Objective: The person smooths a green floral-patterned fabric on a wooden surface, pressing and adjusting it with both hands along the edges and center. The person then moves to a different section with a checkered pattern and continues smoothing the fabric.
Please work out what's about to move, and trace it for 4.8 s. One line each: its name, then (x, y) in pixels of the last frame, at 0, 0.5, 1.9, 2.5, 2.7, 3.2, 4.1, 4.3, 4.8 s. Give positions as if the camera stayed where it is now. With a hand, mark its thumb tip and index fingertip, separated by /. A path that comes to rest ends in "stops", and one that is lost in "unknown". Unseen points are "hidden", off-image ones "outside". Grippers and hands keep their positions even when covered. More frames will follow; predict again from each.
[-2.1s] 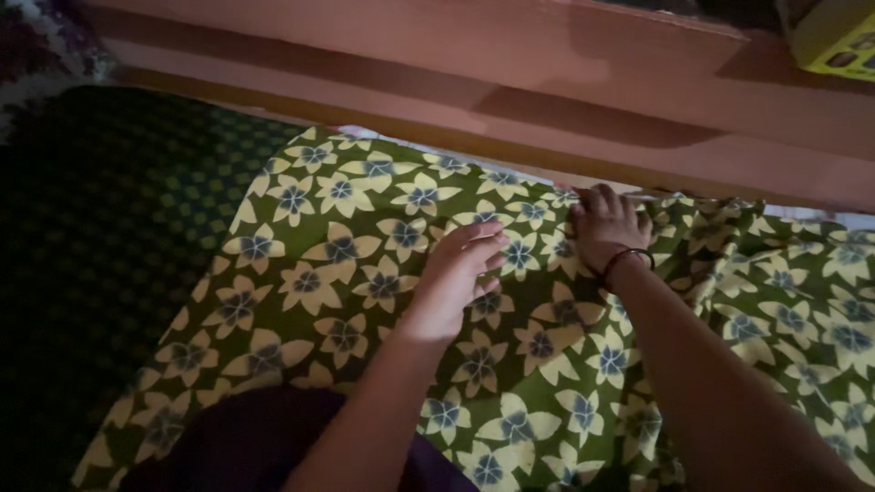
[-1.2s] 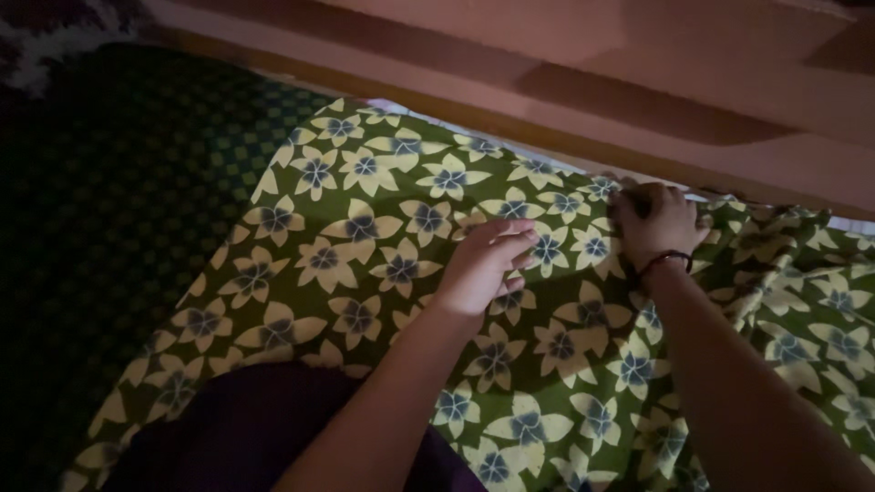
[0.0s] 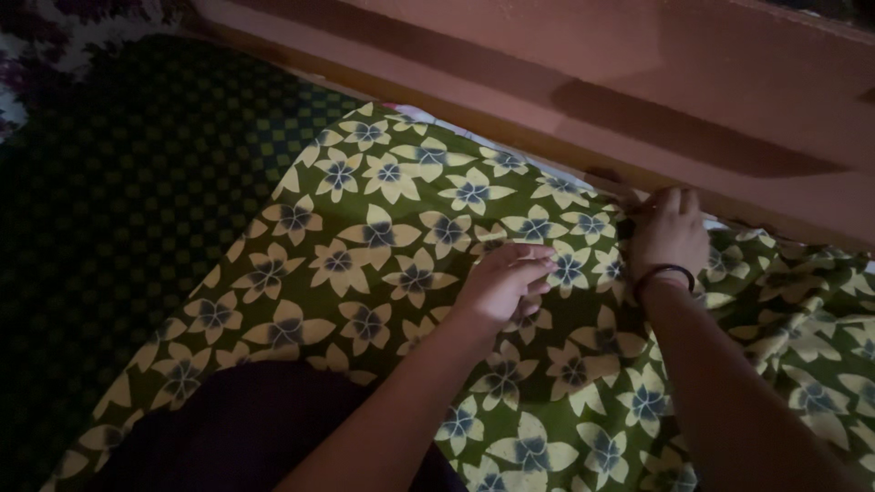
green floral bedsheet: (581, 362) (579, 364) (600, 373) (629, 395) (646, 401) (638, 426) (643, 422) (646, 424) (669, 451)
left hand: (546, 266)/(551, 258) (548, 268)/(552, 258) (562, 290)/(565, 282) (560, 404)/(550, 388) (569, 490)/(561, 463) outside outside outside outside
right hand: (655, 209)/(661, 197) (618, 196)/(629, 204) (560, 351)/(604, 309) (540, 484)/(573, 416) (582, 482)/(592, 450) outside outside/(670, 488) outside outside

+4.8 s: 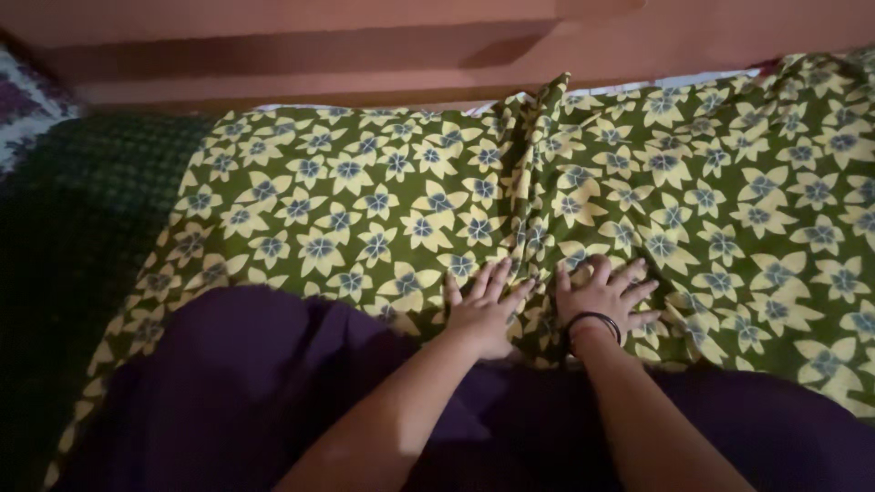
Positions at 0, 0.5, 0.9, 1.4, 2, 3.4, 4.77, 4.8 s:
green floral bedsheet: (520, 239) (515, 236) (516, 236) (523, 235) (523, 232) (516, 246) (522, 257) (522, 256)
left hand: (518, 358)/(529, 281) (517, 340)/(541, 250) (532, 314)/(548, 230) (543, 293)/(553, 208) (554, 264)/(568, 190) (529, 304)/(523, 255) (505, 326)/(490, 299) (504, 323)/(488, 298)
right hand: (559, 268)/(603, 260) (551, 246)/(620, 226) (560, 232)/(591, 200) (561, 207)/(586, 169) (565, 173)/(603, 134) (572, 281)/(605, 252) (561, 334)/(605, 299) (563, 334)/(605, 300)

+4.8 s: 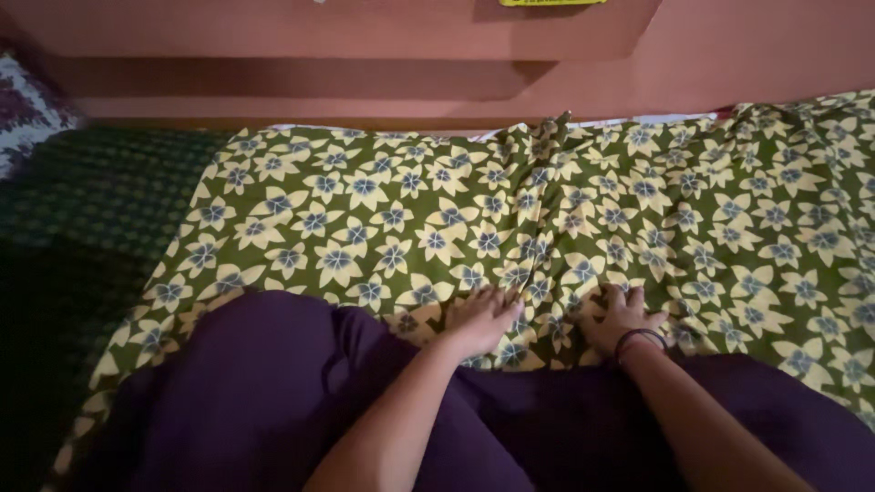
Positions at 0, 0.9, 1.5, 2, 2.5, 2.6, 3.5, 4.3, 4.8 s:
left hand: (529, 299)/(508, 283) (484, 247)/(504, 246) (439, 265)/(451, 272) (479, 275)/(481, 281) (539, 245)/(541, 252) (564, 246)/(564, 250) (672, 247)/(675, 247) (688, 285)/(690, 286) (637, 279)/(634, 289)
right hand: (572, 318)/(607, 288) (637, 282)/(638, 269) (645, 176)/(631, 173) (638, 241)/(607, 237) (656, 231)/(636, 228) (662, 229)/(646, 226) (800, 213)/(793, 208) (755, 290)/(733, 281) (746, 318)/(718, 304)

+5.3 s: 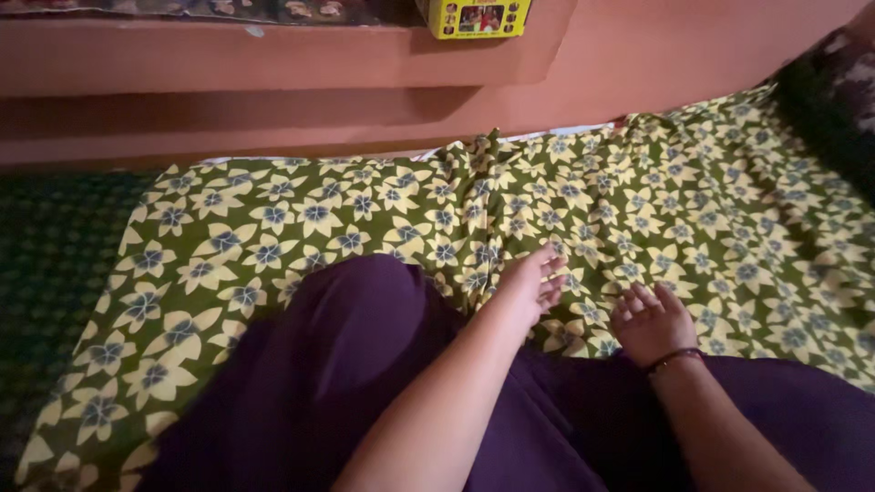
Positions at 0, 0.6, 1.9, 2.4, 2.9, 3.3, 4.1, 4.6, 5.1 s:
green floral bedsheet: (492, 260) (492, 260) (492, 260) (492, 260) (492, 260) (485, 241) (496, 244) stops
left hand: (552, 249)/(558, 257) (536, 252)/(541, 255) (628, 266)/(635, 276) (593, 245)/(604, 255) (575, 240)/(566, 245) (535, 203)/(515, 167) (512, 174)/(486, 132) (513, 167)/(482, 131) (508, 173)/(491, 132)
right hand: (664, 287)/(640, 284) (667, 287)/(640, 278) (727, 309)/(695, 300) (691, 294)/(666, 293) (621, 277)/(614, 278) (561, 214)/(565, 198) (522, 151)/(520, 137) (518, 148)/(521, 146) (561, 127)/(565, 126)

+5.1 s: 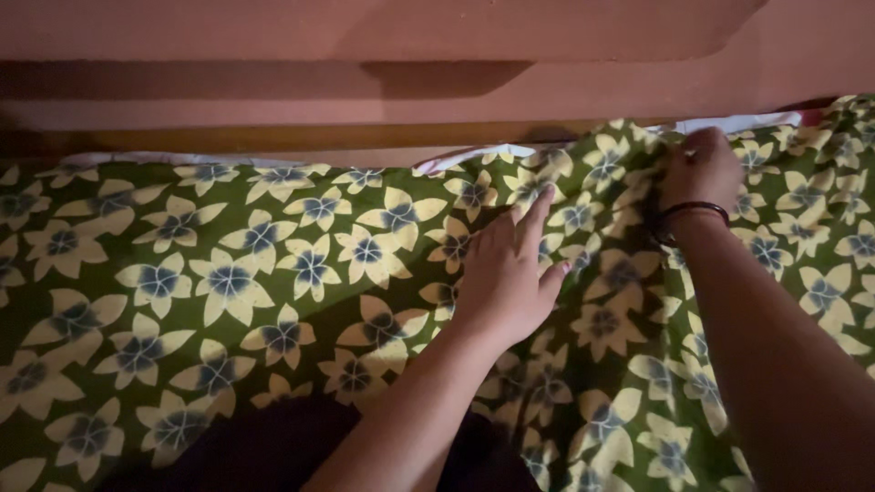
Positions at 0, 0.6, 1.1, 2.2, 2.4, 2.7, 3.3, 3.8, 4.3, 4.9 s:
green floral bedsheet: (533, 314) (534, 319) (527, 316) (532, 320) (528, 315) (528, 315) (527, 317) (527, 312) (510, 312) (506, 304)
left hand: (563, 264)/(544, 183) (566, 266)/(549, 190) (571, 263)/(548, 189) (574, 270)/(551, 205) (574, 284)/(549, 238) (570, 288)/(554, 237) (564, 285)/(552, 238) (535, 263)/(521, 212) (475, 175)/(450, 144) (463, 175)/(454, 167)
right hand: (683, 147)/(690, 145) (681, 171)/(676, 158) (683, 163)/(687, 163) (578, 190)/(605, 160) (589, 177)/(603, 151) (594, 164)/(600, 156) (591, 175)/(597, 153) (597, 158)/(593, 144) (588, 141)/(593, 131) (563, 159)/(581, 157)

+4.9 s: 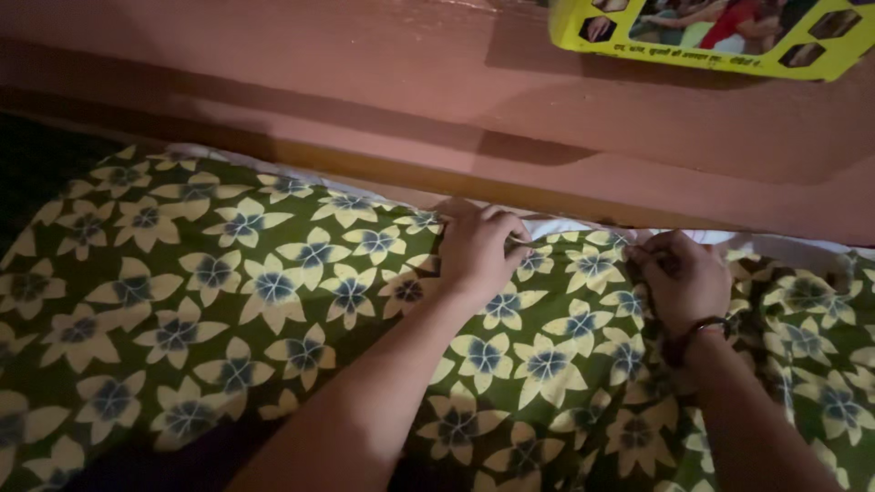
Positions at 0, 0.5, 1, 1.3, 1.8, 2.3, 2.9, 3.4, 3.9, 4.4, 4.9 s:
green floral bedsheet: (540, 383) (544, 380) (542, 379) (540, 377) (540, 366) (543, 365) (544, 367) (538, 374) (531, 376) (535, 378) (538, 377)
left hand: (528, 251)/(520, 242) (534, 246)/(528, 224) (521, 260)/(529, 234) (525, 249)/(525, 234) (506, 219)/(510, 218) (508, 218)/(511, 206) (508, 217)/(511, 202) (516, 245)/(518, 232) (552, 280)/(519, 235) (563, 300)/(519, 258) (545, 265)/(511, 195)
right hand: (632, 253)/(650, 254) (653, 248)/(661, 245) (639, 248)/(645, 237) (629, 249)/(651, 251) (634, 245)/(642, 238) (616, 237)/(630, 227) (568, 261)/(580, 245) (571, 265)/(580, 249) (573, 264)/(580, 249) (572, 254)/(601, 277) (572, 242)/(597, 252)

